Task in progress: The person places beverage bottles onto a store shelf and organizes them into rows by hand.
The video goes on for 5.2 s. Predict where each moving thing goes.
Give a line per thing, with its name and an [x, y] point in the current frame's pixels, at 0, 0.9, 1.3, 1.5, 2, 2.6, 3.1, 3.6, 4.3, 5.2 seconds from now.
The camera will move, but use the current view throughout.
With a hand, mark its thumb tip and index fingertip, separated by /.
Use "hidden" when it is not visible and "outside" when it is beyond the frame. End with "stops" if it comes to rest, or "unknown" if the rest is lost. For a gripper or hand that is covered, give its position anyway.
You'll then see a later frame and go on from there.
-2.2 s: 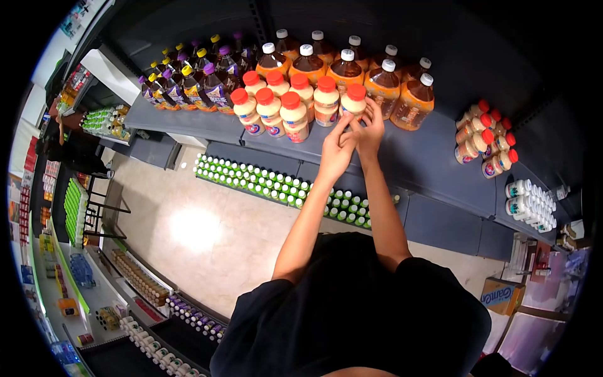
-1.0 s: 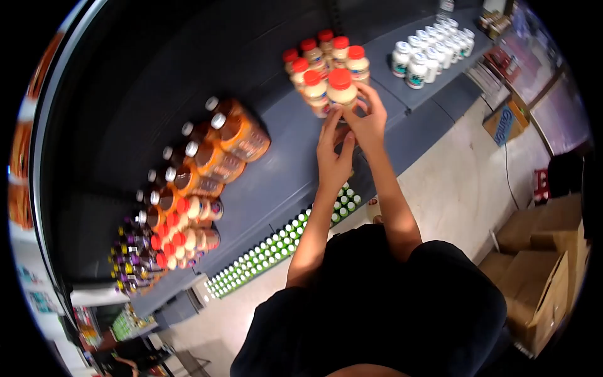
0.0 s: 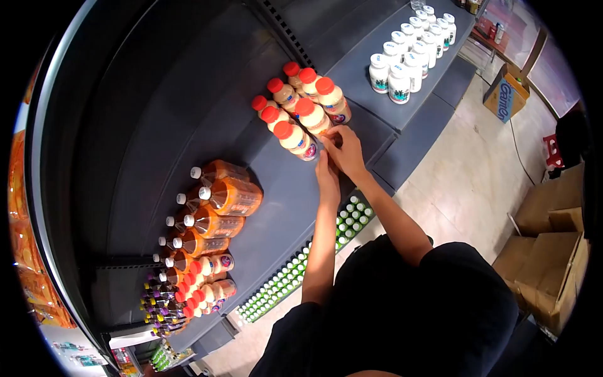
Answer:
red-capped cream yogurt drink bottle: [313, 118] [298, 103] stops
red-capped cream yogurt drink bottle: [216, 291] [216, 291] [216, 291] [216, 291] [216, 291] [216, 291] [216, 291] [216, 291] [213, 286] [243, 243]
left hand: [320, 150]/[332, 138] [315, 133]/[317, 123] [316, 152]/[322, 149] [303, 160]/[293, 155] [309, 161]/[297, 150] [296, 182]/[285, 173] [247, 238]/[246, 231] [221, 299]/[214, 300] [222, 305]/[218, 300] [254, 267]/[243, 262]
right hand: [324, 138]/[331, 132] [311, 131]/[311, 121] [308, 136]/[308, 125] [305, 142]/[307, 132] [303, 153]/[305, 127] [299, 164]/[306, 131] [276, 183]/[284, 155] [230, 269]/[223, 253] [223, 295]/[214, 280] [250, 258]/[243, 235]

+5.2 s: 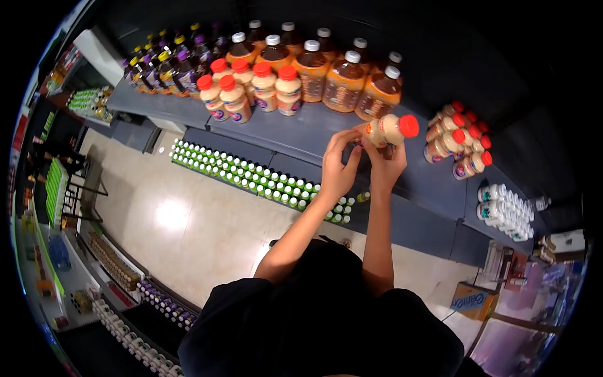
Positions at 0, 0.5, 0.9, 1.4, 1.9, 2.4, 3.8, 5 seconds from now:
red-capped cream yogurt drink bottle: [388, 130] [456, 167] [457, 172] [455, 169] [455, 162] [458, 155] stops
red-capped cream yogurt drink bottle: [288, 90] [288, 90] [288, 90] [288, 90] [288, 90] [288, 90] [288, 90] [307, 94]
left hand: [357, 148]/[358, 134] [430, 182]/[435, 173] [428, 188]/[430, 178] [420, 185]/[422, 176] [419, 185]/[421, 175] [426, 179]/[426, 168] [337, 134]/[333, 125] [290, 109]/[287, 99]
right hand: [365, 139]/[384, 125] [439, 170]/[456, 164] [443, 177]/[460, 175] [442, 175]/[453, 185] [443, 171]/[446, 178] [449, 167]/[451, 171] [403, 129]/[403, 130] [300, 109]/[317, 93]

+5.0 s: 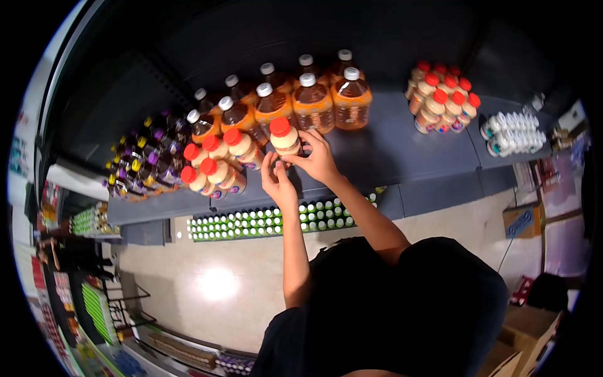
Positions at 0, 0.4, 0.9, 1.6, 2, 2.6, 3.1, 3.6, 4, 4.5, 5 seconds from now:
red-capped cream yogurt drink bottle: [285, 139] [346, 135] [470, 131] [508, 143] [477, 129] [426, 117] [408, 82] [403, 76] stops
left hand: [278, 161]/[270, 152] [326, 155]/[322, 146] [424, 129]/[414, 115] [438, 127]/[426, 112] [438, 127]/[426, 113] [433, 126]/[419, 112] [414, 87]/[400, 80] [410, 84]/[394, 78] [405, 89]/[388, 81] [414, 126]/[407, 117] [302, 153]/[295, 148]
right hand: [286, 156]/[294, 133] [345, 156]/[354, 130] [463, 147]/[475, 129] [502, 153]/[509, 142] [475, 146]/[477, 130] [425, 135]/[430, 123] [406, 126]/[416, 106] [395, 116]/[406, 96] [394, 113]/[393, 100] [404, 132]/[401, 128] [321, 165]/[312, 156]

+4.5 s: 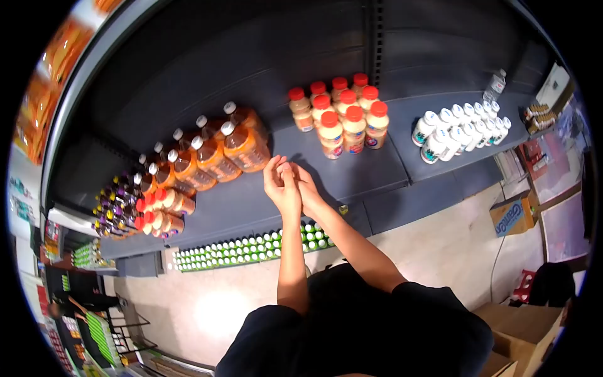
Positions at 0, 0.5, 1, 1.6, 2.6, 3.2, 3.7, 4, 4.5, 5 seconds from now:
red-capped cream yogurt drink bottle: [165, 222] [165, 222] [160, 221] [169, 220] [290, 138] [303, 122] stops
left hand: [286, 164]/[278, 156] [191, 207]/[188, 203] [163, 225]/[153, 231] [172, 225]/[158, 228] [293, 160]/[277, 148] [305, 142]/[298, 144] [302, 151]/[298, 146] [284, 169]/[279, 161] [199, 201]/[195, 198] [179, 205]/[166, 206]
right hand: [284, 169]/[280, 166] [215, 212]/[210, 204] [169, 228]/[173, 212] [175, 236]/[177, 216] [293, 166]/[302, 156] [300, 153]/[308, 139] [301, 154]/[305, 143] [297, 161]/[301, 154] [228, 196]/[227, 191] [179, 203]/[181, 194]

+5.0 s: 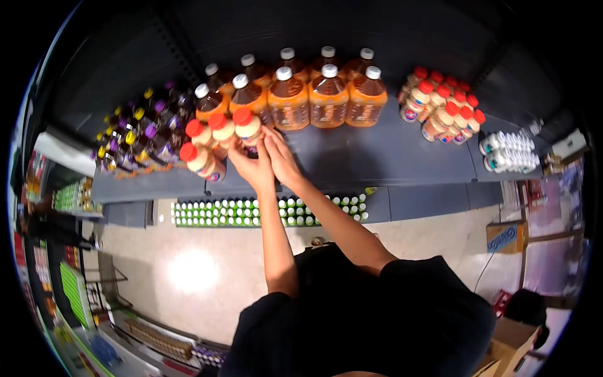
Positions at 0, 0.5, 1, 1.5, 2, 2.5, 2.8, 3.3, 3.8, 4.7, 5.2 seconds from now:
red-capped cream yogurt drink bottle: [249, 129] [280, 131] [389, 120] [425, 112] [424, 113] [424, 118] stops
red-capped cream yogurt drink bottle: [203, 162] [203, 162] [203, 162] [203, 162] [203, 162] [203, 162] [203, 162] [200, 162] [204, 167] [372, 124] [410, 117]
left hand: [260, 140]/[238, 137] [295, 138]/[271, 131] [400, 133]/[383, 113] [427, 124]/[415, 111] [429, 125]/[416, 111] [385, 126]/[370, 111] [311, 139]/[291, 133] [212, 165]/[183, 173] [215, 163]/[189, 165] [388, 134]/[368, 110] [418, 127]/[407, 105]
right hand: [267, 136]/[264, 127] [297, 144]/[300, 133] [408, 133]/[409, 125] [439, 135]/[440, 126] [436, 134]/[438, 128] [431, 141]/[431, 135] [391, 141]/[389, 134] [284, 158]/[281, 157] [283, 157]/[280, 156] [357, 158]/[361, 146] [394, 142]/[398, 139]

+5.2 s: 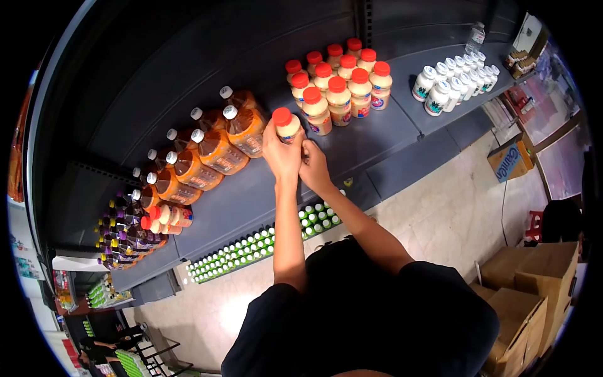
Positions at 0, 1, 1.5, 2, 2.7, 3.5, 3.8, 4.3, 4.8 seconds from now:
red-capped cream yogurt drink bottle: [287, 126] [281, 94] stops
red-capped cream yogurt drink bottle: [172, 215] [172, 215] [172, 215] [172, 215] [169, 214] [197, 185] [239, 156] [292, 128] [288, 125]
left hand: [301, 131]/[278, 117] [283, 145]/[271, 136] [265, 154]/[256, 146] [205, 197]/[196, 195] [172, 222]/[160, 224] [195, 204]/[185, 198] [234, 175]/[226, 167] [285, 148]/[275, 134] [291, 150]/[292, 146]
right hand: [293, 155]/[298, 149] [276, 125]/[278, 110] [273, 118]/[278, 108] [238, 146]/[238, 140] [174, 228]/[173, 207] [203, 205]/[201, 181] [242, 178]/[246, 152] [290, 144]/[302, 121] [297, 147]/[298, 143]

